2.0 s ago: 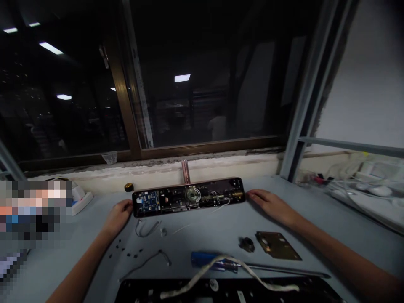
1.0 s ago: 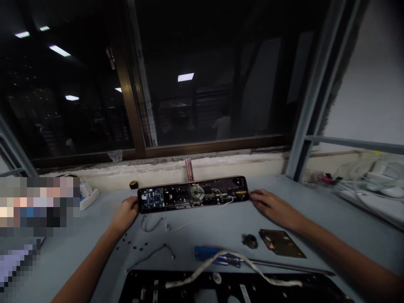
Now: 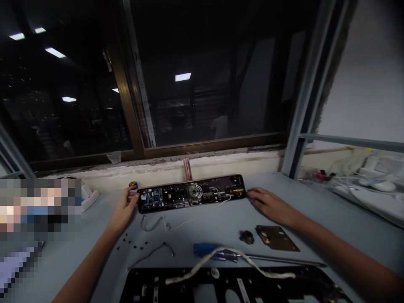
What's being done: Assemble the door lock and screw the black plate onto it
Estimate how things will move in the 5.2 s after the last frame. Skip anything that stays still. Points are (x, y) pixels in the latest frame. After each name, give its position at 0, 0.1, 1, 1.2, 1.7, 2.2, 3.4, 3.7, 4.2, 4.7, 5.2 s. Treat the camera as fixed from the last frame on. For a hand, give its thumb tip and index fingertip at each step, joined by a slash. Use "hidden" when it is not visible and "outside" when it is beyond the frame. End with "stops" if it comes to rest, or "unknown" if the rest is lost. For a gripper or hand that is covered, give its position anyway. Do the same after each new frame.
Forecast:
left hand: (138, 194)/(137, 187) (139, 195)/(138, 188) (153, 208)/(155, 206) (160, 219)/(163, 223) (157, 216)/(161, 216) (162, 229)/(166, 236) (159, 205)/(162, 209) (158, 207)/(161, 209) (157, 206)/(161, 210) (158, 203)/(161, 210) (155, 199)/(160, 186)

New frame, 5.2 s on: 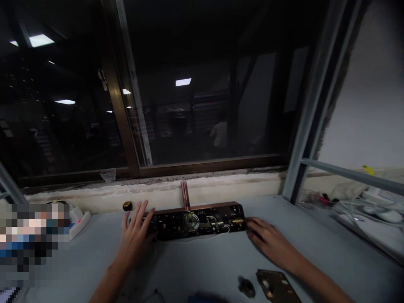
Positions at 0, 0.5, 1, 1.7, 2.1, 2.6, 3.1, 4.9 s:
short grey connector cable: (151, 295) (151, 295) (151, 295) (151, 295) (158, 300) (173, 263) (192, 256) hidden
left hand: (149, 229)/(155, 213) (148, 231)/(154, 213) (148, 229)/(153, 212) (143, 250)/(151, 244) outside (171, 233)/(173, 237) (177, 231)/(177, 238) unknown
right hand: (248, 232)/(242, 230) (245, 227)/(237, 211) stops

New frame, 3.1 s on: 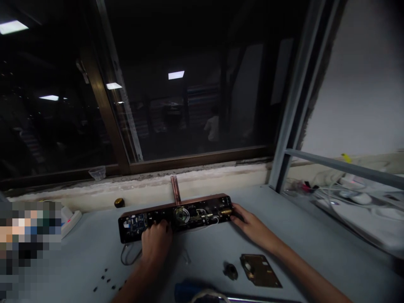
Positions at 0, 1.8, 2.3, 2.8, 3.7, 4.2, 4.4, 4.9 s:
short grey connector cable: (181, 247) hidden (187, 236) (189, 233) hidden hidden (190, 232) hidden
right hand: (231, 215)/(223, 204) (231, 217)/(224, 205) (231, 217)/(224, 205) (231, 218)/(224, 205) (231, 218)/(224, 206) (231, 219)/(224, 205) (237, 215)/(230, 202) (175, 233)/(177, 236)

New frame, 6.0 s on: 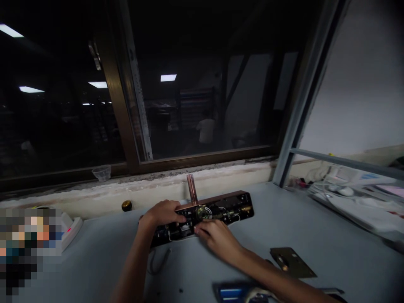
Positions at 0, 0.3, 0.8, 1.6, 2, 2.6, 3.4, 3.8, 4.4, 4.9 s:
left hand: (185, 220)/(180, 217) (186, 221)/(181, 218) (186, 222)/(181, 217) (185, 222)/(181, 217) (185, 222)/(181, 216) (185, 222)/(181, 217) (185, 222)/(181, 219) (185, 223)/(182, 217) (203, 229)/(201, 231) (199, 217)/(196, 221)
right hand: (198, 228)/(195, 237) (203, 230)/(199, 239) (198, 228)/(196, 232) (198, 227)/(195, 227) (198, 227)/(195, 228) (195, 228)/(193, 228) (200, 230)/(196, 232) (197, 227)/(194, 230) (199, 223)/(197, 228) (202, 217)/(202, 213)

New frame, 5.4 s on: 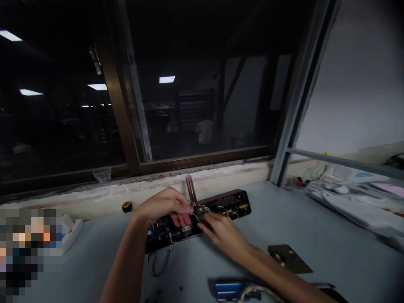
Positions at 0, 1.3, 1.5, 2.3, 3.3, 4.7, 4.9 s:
short grey connector cable: (197, 219) (201, 242) (201, 243) (205, 250) stops
left hand: (196, 211)/(193, 218) (178, 204)/(179, 208) (181, 205)/(179, 215) (181, 205)/(177, 217) stops
right hand: (201, 224)/(199, 226) (197, 226)/(193, 233) (197, 226)/(195, 231) stops

